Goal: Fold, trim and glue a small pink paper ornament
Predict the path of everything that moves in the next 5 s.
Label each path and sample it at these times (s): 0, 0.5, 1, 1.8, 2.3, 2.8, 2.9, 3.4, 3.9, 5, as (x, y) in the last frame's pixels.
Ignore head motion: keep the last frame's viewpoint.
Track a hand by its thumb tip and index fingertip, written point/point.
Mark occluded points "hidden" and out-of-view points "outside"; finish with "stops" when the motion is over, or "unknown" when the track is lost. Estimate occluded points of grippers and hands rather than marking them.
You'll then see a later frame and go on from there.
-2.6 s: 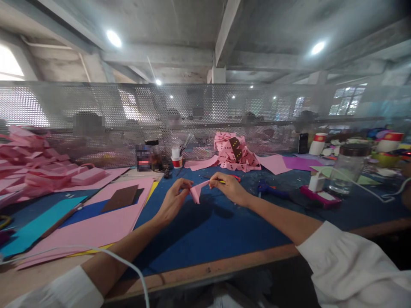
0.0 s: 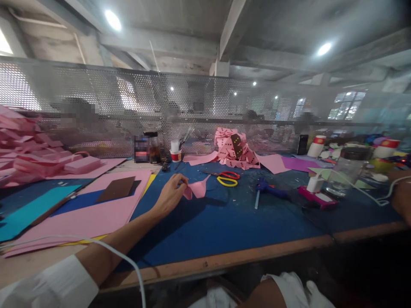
small pink paper cutout: (195, 189) (197, 190) (197, 192) (202, 199) (200, 206) (200, 212) (199, 212) (197, 215) stops
left hand: (184, 185)/(187, 186) (184, 186)/(188, 186) (186, 186)/(190, 186) (190, 187)/(195, 189) (194, 187)/(195, 186) (195, 189)/(196, 190) (195, 189)/(196, 190) (194, 189)/(195, 190) (195, 189)/(198, 188) (198, 188)/(197, 190)

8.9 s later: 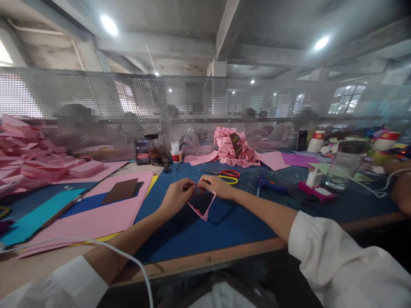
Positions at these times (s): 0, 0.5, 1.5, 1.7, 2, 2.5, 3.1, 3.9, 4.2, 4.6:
small pink paper cutout: (200, 212) (202, 214) (202, 207) (200, 204) (197, 201) (196, 201) (201, 197) (205, 198) stops
left hand: (197, 186)/(198, 188) (198, 186)/(198, 188) (196, 185)/(196, 187) (194, 183)/(193, 186) (193, 181)/(191, 185) (193, 181)/(191, 183) (194, 183)/(196, 184) (206, 195)/(207, 197) stops
right hand: (198, 183)/(200, 188) (197, 183)/(201, 187) (203, 170)/(203, 180) (208, 167)/(208, 176) (213, 175)/(209, 180) (211, 181)/(208, 180) (214, 179)/(213, 179) (212, 180)/(213, 179) (213, 179)/(214, 179) (215, 175)/(214, 178)

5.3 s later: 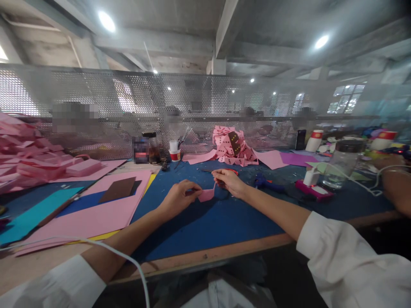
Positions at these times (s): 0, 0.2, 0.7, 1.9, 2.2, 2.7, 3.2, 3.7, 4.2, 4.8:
left hand: (202, 192)/(202, 193) (201, 191)/(203, 192) (198, 188)/(199, 189) (199, 189)/(200, 189) (198, 188)/(200, 186) (185, 178)/(188, 180) (187, 181)/(189, 183) (187, 180)/(189, 182) (178, 179)/(179, 179) (189, 191)/(191, 189)
right hand: (213, 174)/(213, 174) (214, 175)/(214, 174) (214, 172)/(212, 173) (214, 171)/(212, 173) (216, 170)/(213, 175) (217, 175)/(216, 178) (214, 180)/(213, 185) (214, 178)/(215, 182) (207, 185)/(209, 187) (207, 187)/(208, 190)

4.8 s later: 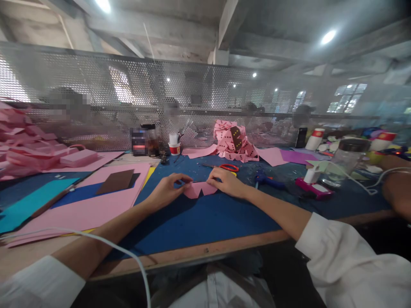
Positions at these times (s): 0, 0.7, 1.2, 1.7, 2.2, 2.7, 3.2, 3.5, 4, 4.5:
small pink paper cutout: (201, 188) (184, 170) (180, 166) (180, 165) (184, 171) stops
blue hot glue gun: (261, 177) (261, 177) (261, 176) (230, 133) (215, 165) (210, 171) stops
left hand: (190, 185)/(192, 183) (173, 171)/(174, 171) (170, 168)/(171, 168) (171, 168)/(172, 168) (176, 172)/(176, 172) stops
right hand: (208, 181)/(209, 185) (267, 176)/(265, 170) (268, 178)/(265, 171) (225, 149)/(224, 150) (211, 174)/(211, 173) (208, 180)/(213, 178) (207, 182)/(212, 178) (207, 181)/(212, 178) (208, 181)/(213, 179) (207, 182)/(215, 181)

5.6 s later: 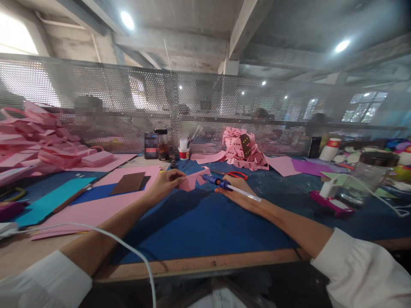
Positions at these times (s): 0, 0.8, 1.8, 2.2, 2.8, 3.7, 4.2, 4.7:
small pink paper cutout: (194, 180) (193, 178) (170, 164) (150, 160) (147, 158) (157, 164) (178, 176) (179, 178)
blue hot glue gun: (219, 181) (221, 178) (201, 169) (184, 172) (178, 177) (188, 173) (213, 173) (209, 178)
left hand: (186, 178)/(186, 179) (186, 177)/(186, 178) (160, 168)/(160, 169) (141, 165)/(141, 167) (138, 163)/(137, 164) (147, 167)/(148, 169) (168, 175)/(170, 176) (171, 177)/(171, 178)
right hand: (216, 190)/(224, 189) (217, 188)/(221, 187) (198, 180)/(202, 180) (179, 183)/(186, 183) (175, 189)/(181, 187) (185, 184)/(190, 184) (206, 184)/(208, 185) (205, 187)/(207, 185)

